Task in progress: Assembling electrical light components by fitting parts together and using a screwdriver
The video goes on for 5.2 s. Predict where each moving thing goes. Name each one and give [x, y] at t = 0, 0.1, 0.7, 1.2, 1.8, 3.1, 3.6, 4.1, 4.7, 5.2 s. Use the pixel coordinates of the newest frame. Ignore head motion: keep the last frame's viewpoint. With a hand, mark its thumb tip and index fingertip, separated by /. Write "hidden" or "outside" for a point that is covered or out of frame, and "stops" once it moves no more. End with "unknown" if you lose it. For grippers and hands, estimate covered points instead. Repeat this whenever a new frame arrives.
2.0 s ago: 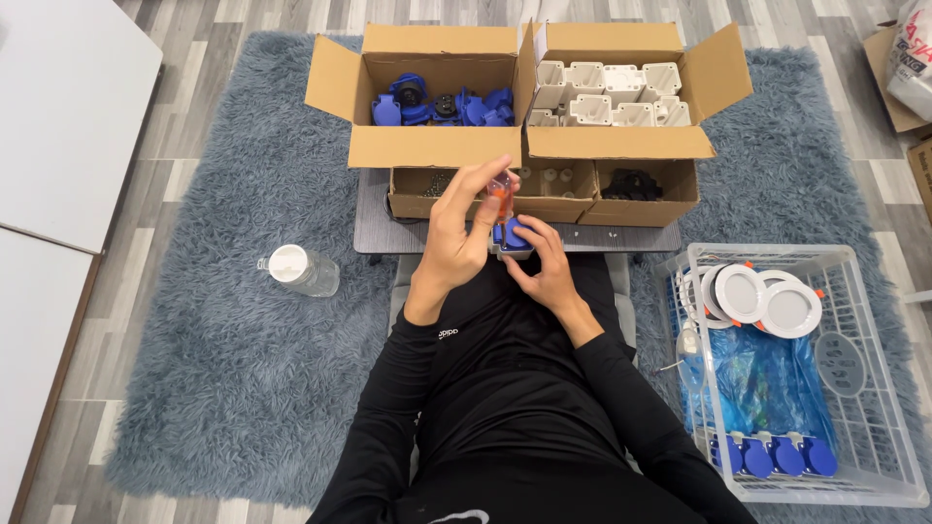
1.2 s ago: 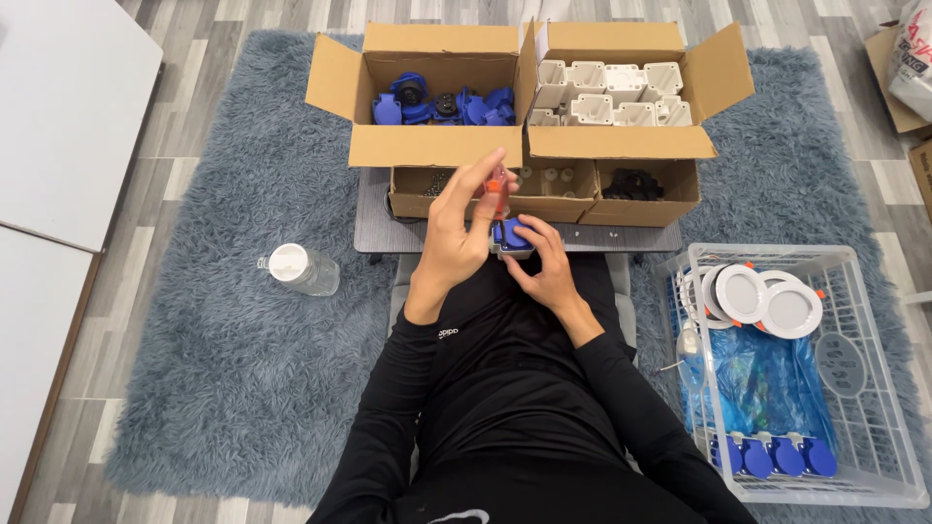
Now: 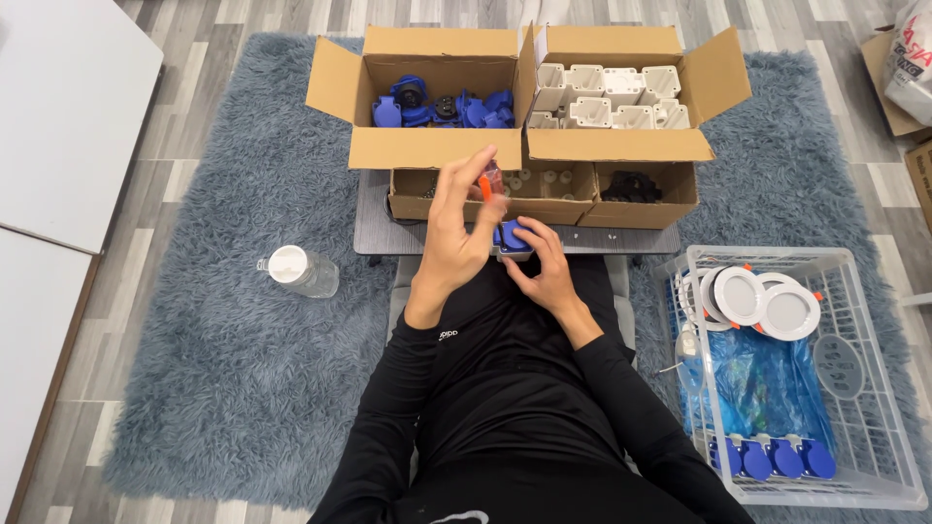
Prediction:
orange-handled screwdriver: [492, 192] [492, 194] [499, 195] [485, 188] [406, 179] [379, 180] [397, 203] [399, 203] [409, 208] [412, 213]
left hand: [504, 195]/[494, 144] [510, 197]/[494, 145] [499, 196]/[503, 148] [501, 201]/[478, 140] [420, 178]/[344, 151] [389, 177]/[310, 160] [406, 202]/[315, 178] [408, 202]/[317, 176] [423, 208]/[337, 168] [429, 216]/[357, 168]
right hand: [503, 256]/[514, 229] [503, 256]/[514, 229] [502, 256]/[513, 228] [504, 255]/[515, 228] [503, 253]/[514, 225] [508, 255]/[520, 226] [513, 231]/[515, 205] [515, 232]/[514, 217] [496, 256]/[507, 218] [520, 259]/[507, 240]

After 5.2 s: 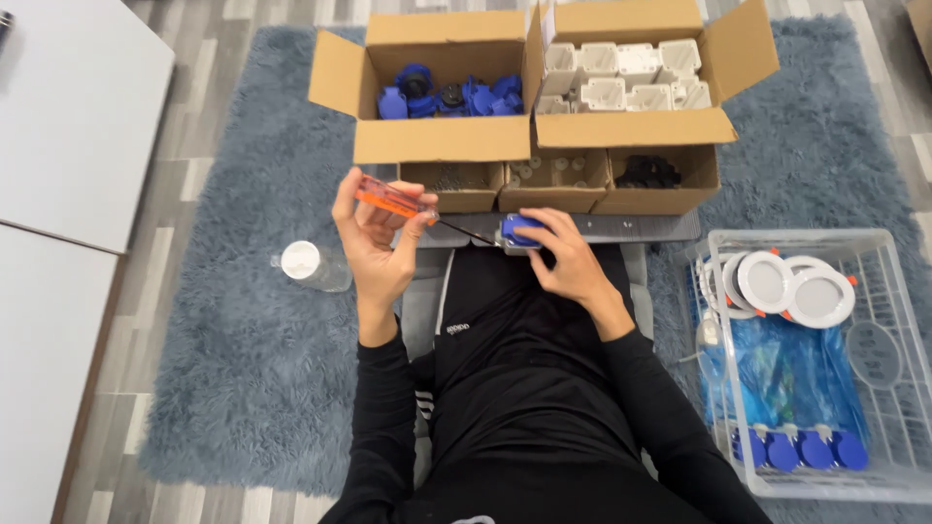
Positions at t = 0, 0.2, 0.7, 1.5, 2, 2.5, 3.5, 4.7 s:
orange-handled screwdriver: [411, 210] [413, 208] [433, 200] [474, 209] [478, 203] stops
left hand: [429, 211]/[352, 166] [428, 210]/[354, 165] [452, 210]/[395, 159] [476, 208]/[480, 167] [492, 212]/[487, 167] [504, 218]/[489, 172] [476, 202]/[489, 164] [494, 214]/[496, 168]
right hand: [529, 249]/[514, 230] [508, 252]/[511, 222] [494, 250]/[512, 214] stops

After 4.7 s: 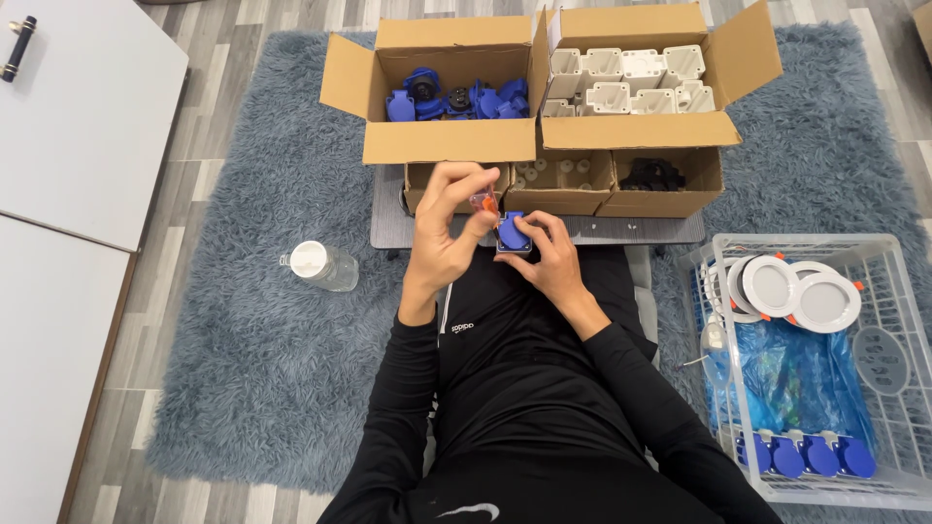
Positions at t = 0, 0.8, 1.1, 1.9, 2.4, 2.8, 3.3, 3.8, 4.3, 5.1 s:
left hand: [497, 213]/[499, 169] [477, 203]/[494, 164] [490, 207]/[494, 167] [501, 214]/[487, 164] [497, 210]/[484, 164] [491, 210]/[487, 164] [500, 216]/[492, 168] stops

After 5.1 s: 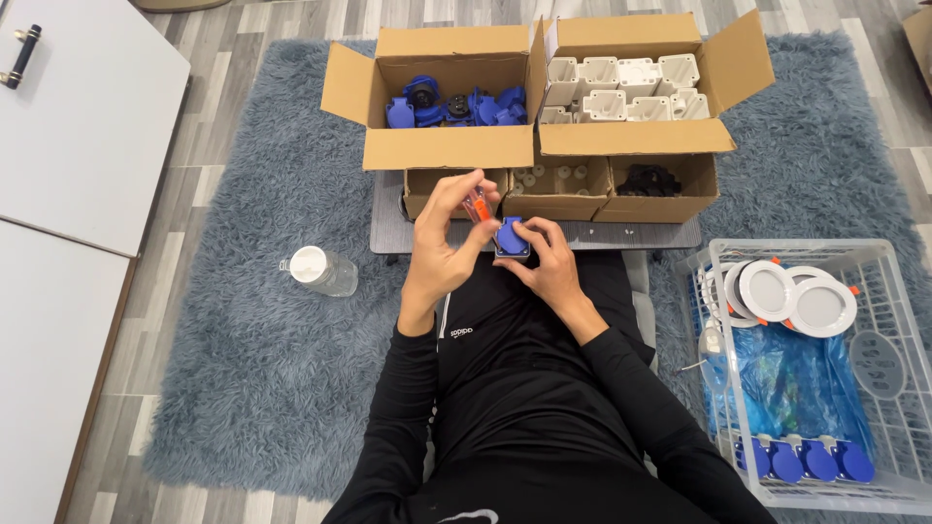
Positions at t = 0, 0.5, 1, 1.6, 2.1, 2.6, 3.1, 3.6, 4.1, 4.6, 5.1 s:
orange-handled screwdriver: [481, 210] [460, 277] [474, 478] [462, 470] [536, 392] [523, 392] [518, 382] stops
white socket box with blue cover: [511, 239] [514, 239] [513, 237] [515, 237] [513, 236] [525, 253] [527, 301] [519, 305] [520, 305] [524, 306] [524, 299]
left hand: [501, 222]/[485, 170] [451, 280]/[477, 266] [466, 490]/[490, 519] [452, 487]/[472, 519] [565, 417]/[553, 410] [544, 391]/[534, 387] [487, 284]/[514, 278] [513, 323]/[512, 278] [498, 296]/[511, 276] [510, 318]/[512, 279] [519, 325]/[513, 275]
right hand: [496, 259]/[514, 225] [498, 258]/[516, 222] [499, 260]/[517, 225] [500, 260]/[518, 224] [497, 257]/[519, 216] [517, 272]/[540, 225] [527, 330]/[536, 275] [534, 311]/[530, 277] [524, 327]/[524, 287] [532, 313]/[530, 282] [530, 318]/[538, 272]

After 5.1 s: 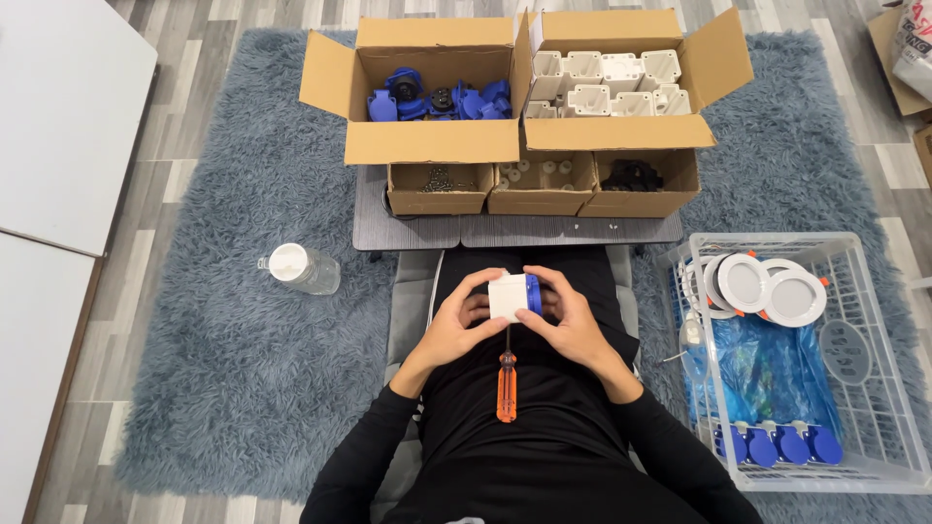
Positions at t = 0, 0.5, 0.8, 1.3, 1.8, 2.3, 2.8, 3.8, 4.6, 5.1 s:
left hand: [509, 324]/[502, 273] [490, 301]/[503, 285] [509, 334]/[508, 288] [502, 311]/[503, 279] [508, 323]/[498, 274] [515, 329]/[506, 280] [509, 324]/[499, 268] [502, 316]/[504, 276] [494, 309]/[501, 282] [505, 326]/[506, 290]
right hand: [519, 316]/[527, 269] [510, 331]/[512, 285] [526, 312]/[516, 277] [510, 333]/[518, 283] [523, 317]/[525, 274] [532, 307]/[525, 274] [522, 320]/[526, 268] [515, 329]/[520, 278] [513, 334]/[513, 298] [533, 318]/[524, 277]

